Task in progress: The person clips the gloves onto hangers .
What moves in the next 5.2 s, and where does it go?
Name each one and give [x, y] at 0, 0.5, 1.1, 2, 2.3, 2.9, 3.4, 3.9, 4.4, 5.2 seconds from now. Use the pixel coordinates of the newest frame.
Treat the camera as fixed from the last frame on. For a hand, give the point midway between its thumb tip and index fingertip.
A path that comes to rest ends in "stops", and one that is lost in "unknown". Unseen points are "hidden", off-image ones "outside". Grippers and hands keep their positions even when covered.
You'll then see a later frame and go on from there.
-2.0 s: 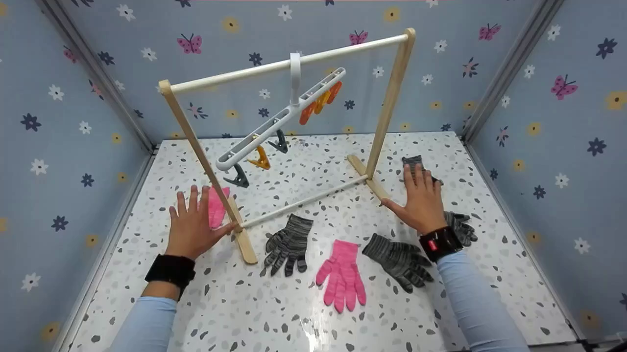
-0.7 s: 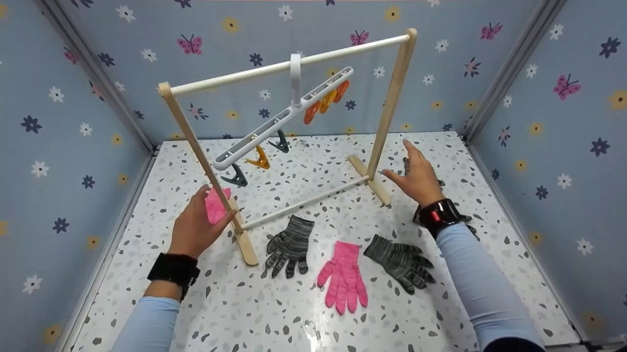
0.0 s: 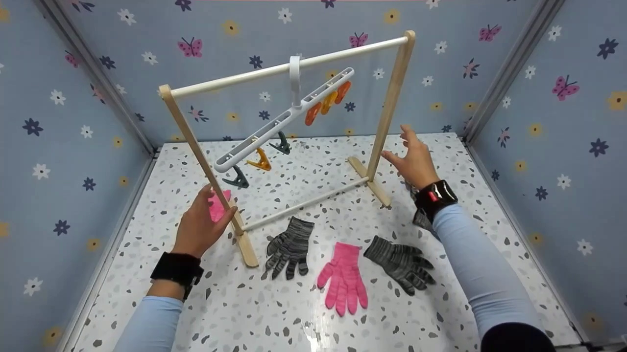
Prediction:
wooden rack with white rails: [283, 67] [283, 67] [283, 68] [281, 66] [282, 66] [282, 67] [289, 65] [296, 63] [303, 63] [314, 62]
white hanger with colored clips: [291, 113] [291, 113] [291, 113] [287, 113] [292, 114] [291, 116] [295, 112] [300, 110] [307, 111] [315, 112]
left hand: [218, 194] [220, 191] [223, 190] [222, 191] [220, 190] [221, 190] [225, 185] [229, 178] [232, 173] [238, 167]
right hand: [385, 135] [381, 126] [375, 121] [373, 123] [371, 123] [372, 124] [381, 126] [388, 130] [395, 136] [407, 145]

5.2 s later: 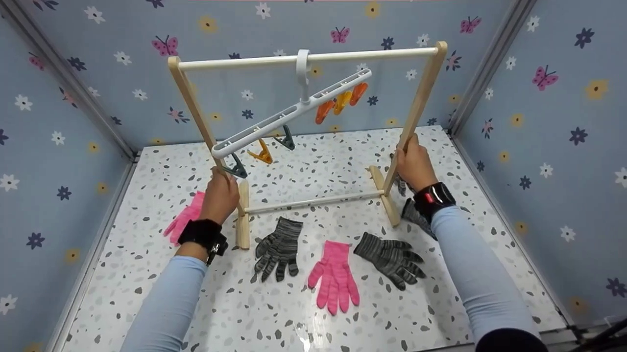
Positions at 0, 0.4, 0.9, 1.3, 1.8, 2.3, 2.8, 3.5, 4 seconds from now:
left hand: [222, 169] [225, 167] [226, 166] [227, 166] [230, 171] [222, 163] [211, 163] [215, 169] [221, 168]

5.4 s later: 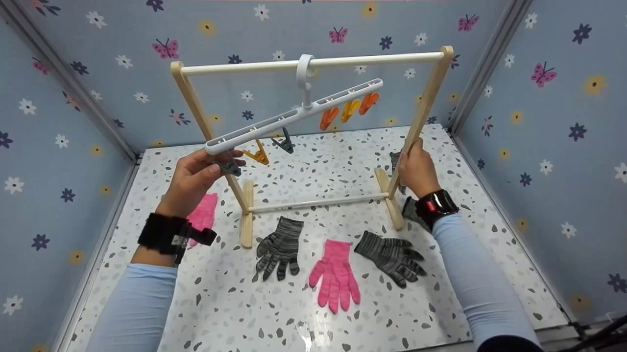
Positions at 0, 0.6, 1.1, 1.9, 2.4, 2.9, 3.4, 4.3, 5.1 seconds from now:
left hand: [221, 160] [224, 163] [229, 164] [240, 174] [249, 181] [253, 182] [263, 186] [276, 187] [283, 188]
right hand: [399, 143] [399, 143] [399, 143] [399, 142] [399, 143] [399, 144] [396, 144] [386, 187] [373, 234]

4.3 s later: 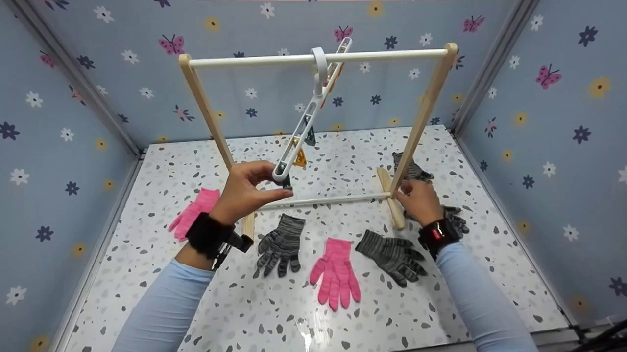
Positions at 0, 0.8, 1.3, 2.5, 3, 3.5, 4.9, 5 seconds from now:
white hanger with colored clips: [315, 106] [315, 103] [319, 101] [328, 99] [335, 102] [336, 101] stops
dark gray striped knit glove: [391, 255] [391, 255] [386, 256] [382, 253] [380, 240] [376, 226] [356, 214] [355, 213]
left hand: [280, 183] [287, 184] [294, 184] [297, 181] [297, 177] [297, 174] stops
right hand: [389, 186] [374, 233] [373, 238] [369, 236] [370, 224] [370, 213] [350, 199] [349, 199]

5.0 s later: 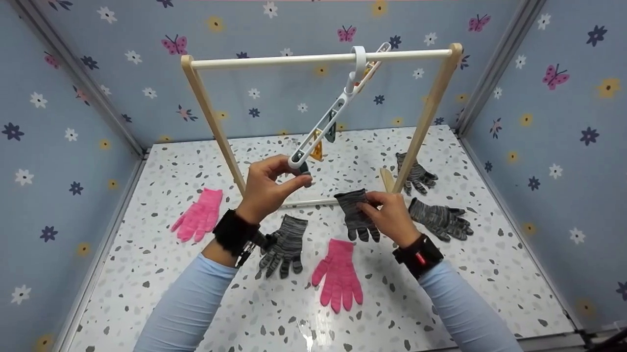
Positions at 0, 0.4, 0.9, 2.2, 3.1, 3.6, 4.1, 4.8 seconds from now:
dark gray striped knit glove: [358, 215] [351, 213] [344, 212] [326, 208] [319, 206] [316, 204] stops
right hand: [352, 200] [346, 198] [340, 198] [325, 194] [317, 189] [315, 188] stops

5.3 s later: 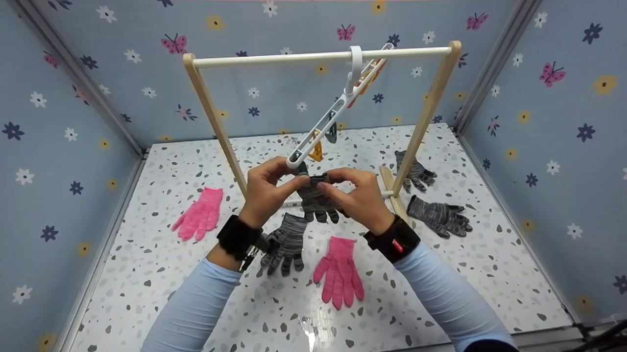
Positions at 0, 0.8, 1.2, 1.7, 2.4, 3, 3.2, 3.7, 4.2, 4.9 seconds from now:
dark gray striped knit glove: [316, 199] [349, 210] stops
left hand: [297, 169] [294, 171] [295, 172] [300, 175] [308, 179] [294, 177] [291, 179] [289, 184] [291, 196] [286, 208]
right hand: [314, 177] [316, 158] [313, 150] [308, 149] [317, 150] [329, 152] [331, 153] [336, 154] [339, 156] [342, 157]

